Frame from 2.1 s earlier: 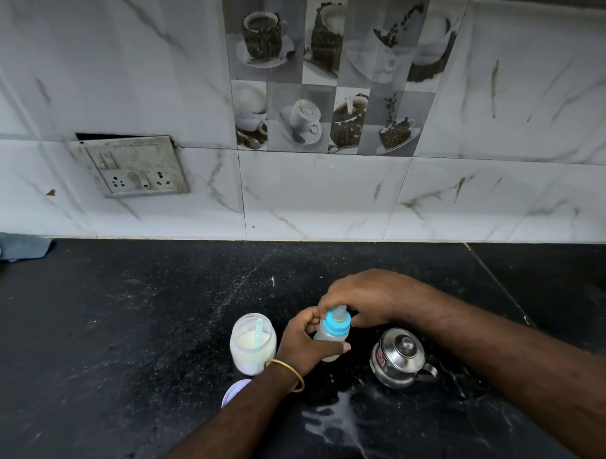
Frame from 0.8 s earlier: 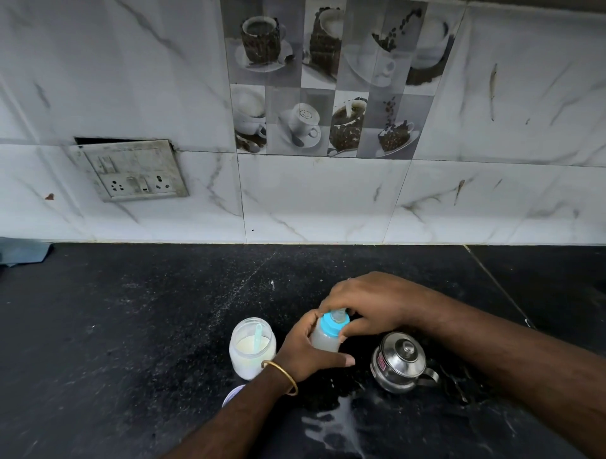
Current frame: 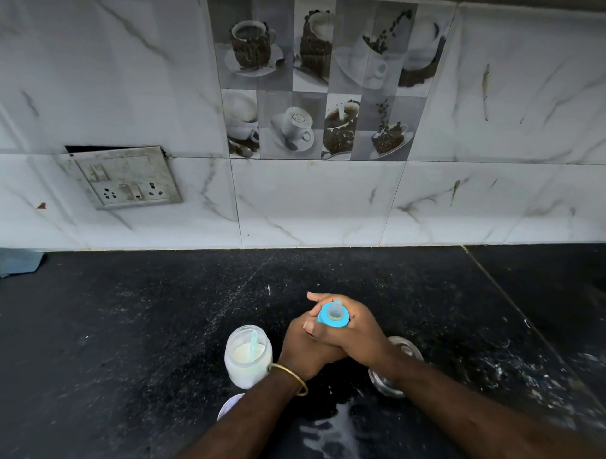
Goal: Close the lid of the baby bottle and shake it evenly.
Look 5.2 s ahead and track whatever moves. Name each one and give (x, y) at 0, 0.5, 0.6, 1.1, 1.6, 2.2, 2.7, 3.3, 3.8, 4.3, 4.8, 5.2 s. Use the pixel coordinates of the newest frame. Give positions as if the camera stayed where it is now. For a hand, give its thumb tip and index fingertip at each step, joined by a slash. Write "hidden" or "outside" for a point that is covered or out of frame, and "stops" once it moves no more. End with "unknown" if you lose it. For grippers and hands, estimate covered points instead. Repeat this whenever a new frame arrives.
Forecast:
clear baby bottle: (329, 336) (328, 336) (328, 337) (328, 330) (332, 331) (397, 253) (348, 311) (343, 318) (356, 277) (341, 301) (343, 295) (339, 326)
blue bottle cap with nipple: (334, 314) (335, 317) (335, 319) (332, 311) (337, 312) (434, 244) (359, 282) (350, 288) (376, 257) (354, 278) (350, 270) (337, 303)
left hand: (348, 342)/(351, 327) (337, 333)/(339, 323) (336, 335)/(337, 326) (350, 341)/(341, 327) (355, 342)/(344, 326) (361, 388)/(302, 315) (355, 404)/(297, 331) (343, 398)/(315, 350) (333, 405)/(323, 375) (336, 421)/(323, 386) (340, 418)/(325, 378) (337, 406)/(325, 377)
right hand: (308, 329)/(313, 317) (307, 317)/(319, 310) (306, 318)/(320, 310) (316, 337)/(337, 286) (318, 337)/(339, 287) (406, 245)/(448, 229) (344, 298)/(365, 257) (336, 307)/(354, 261) (351, 278)/(381, 238) (334, 299)/(355, 259) (334, 290)/(356, 249) (323, 317)/(336, 271)

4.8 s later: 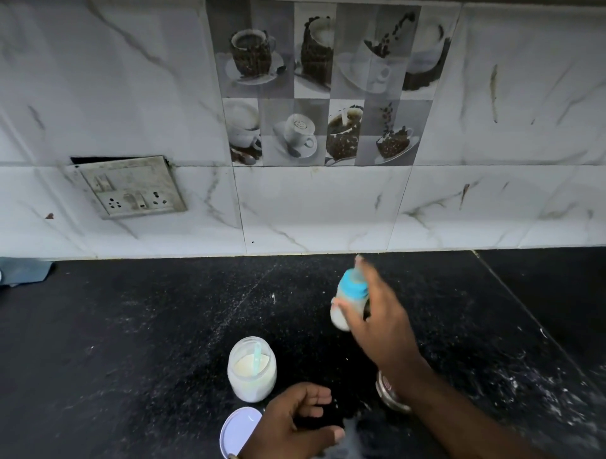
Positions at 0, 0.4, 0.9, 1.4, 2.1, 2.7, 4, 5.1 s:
clear baby bottle: (347, 308) (344, 340) (350, 312) (352, 306) (344, 331) (347, 315) (338, 325) (334, 336)
blue bottle cap with nipple: (354, 282) (341, 317) (359, 286) (367, 280) (343, 304) (353, 287) (340, 294) (331, 307)
left hand: (345, 438)/(330, 394) (342, 425)/(330, 393) (328, 355)/(327, 340) (312, 312)/(313, 302) (309, 293)/(308, 288) (309, 296)/(306, 293) stops
right hand: (339, 302)/(360, 260) (328, 330)/(340, 283) (342, 303)/(365, 260) (345, 301)/(369, 260) (327, 320)/(340, 274) (338, 307)/(358, 263) (325, 311)/(341, 263) (319, 322)/(330, 272)

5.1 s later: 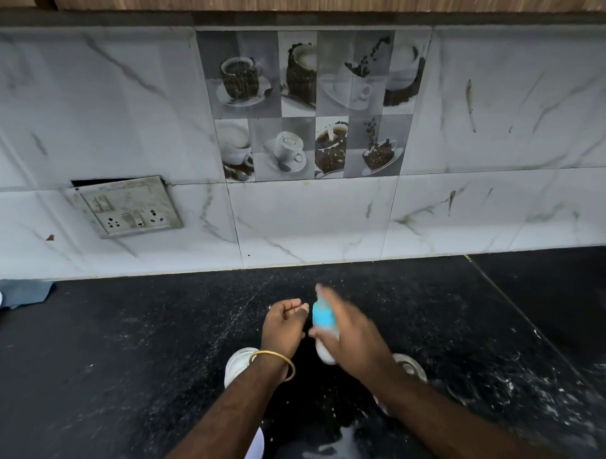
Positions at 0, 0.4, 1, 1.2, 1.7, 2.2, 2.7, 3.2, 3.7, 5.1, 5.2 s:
clear baby bottle: (326, 341) (329, 301) (331, 301) (332, 326) (329, 350) (328, 302) (329, 327) (334, 350) (337, 302) (331, 348) (329, 348)
blue bottle cap with nipple: (323, 312) (339, 274) (339, 273) (336, 298) (326, 323) (336, 275) (332, 299) (333, 322) (348, 275) (336, 327) (333, 328)
right hand: (311, 327)/(320, 279) (321, 296)/(343, 254) (323, 294)/(343, 251) (324, 310)/(340, 266) (313, 337)/(322, 289) (321, 297)/(341, 255) (320, 314)/(337, 270) (320, 334)/(331, 288) (331, 296)/(352, 255) (323, 348)/(351, 294) (323, 348)/(347, 296)

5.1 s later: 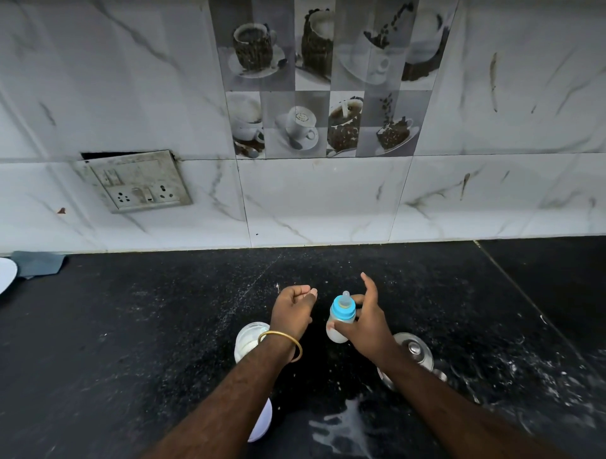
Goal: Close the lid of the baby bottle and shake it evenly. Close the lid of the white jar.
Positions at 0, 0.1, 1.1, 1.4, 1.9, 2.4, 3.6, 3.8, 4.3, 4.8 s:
round lavender jar lid: (260, 421) (260, 421) (260, 421) (260, 421) (244, 423) (230, 412) (253, 343) stops
left hand: (312, 290)/(310, 288) (312, 290)/(311, 289) (302, 275)/(297, 270) (240, 283)/(238, 281) (199, 335)/(199, 327) (201, 332)/(203, 324) (268, 376)/(251, 336) stops
right hand: (331, 326)/(360, 275) (331, 326)/(356, 277) (308, 328)/(345, 256) (259, 324)/(257, 305) (272, 429)/(227, 399) (236, 438)/(210, 391) (267, 364)/(237, 328) (262, 344)/(233, 341) (270, 350)/(234, 335) (254, 368)/(241, 326)

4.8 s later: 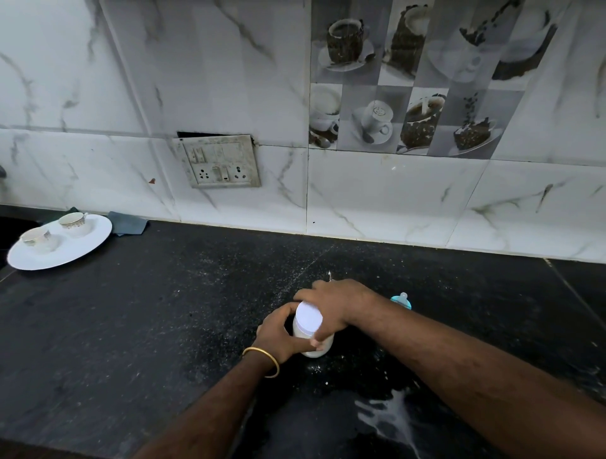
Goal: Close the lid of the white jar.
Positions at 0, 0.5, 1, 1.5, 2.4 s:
small steel-lidded kettle: (466, 358) (466, 358) (466, 358) (461, 365) (450, 351)
right hand: (313, 339)/(302, 300) (307, 334)/(305, 299) (296, 326)/(313, 297) (455, 375)/(465, 318) (425, 340)/(454, 323)

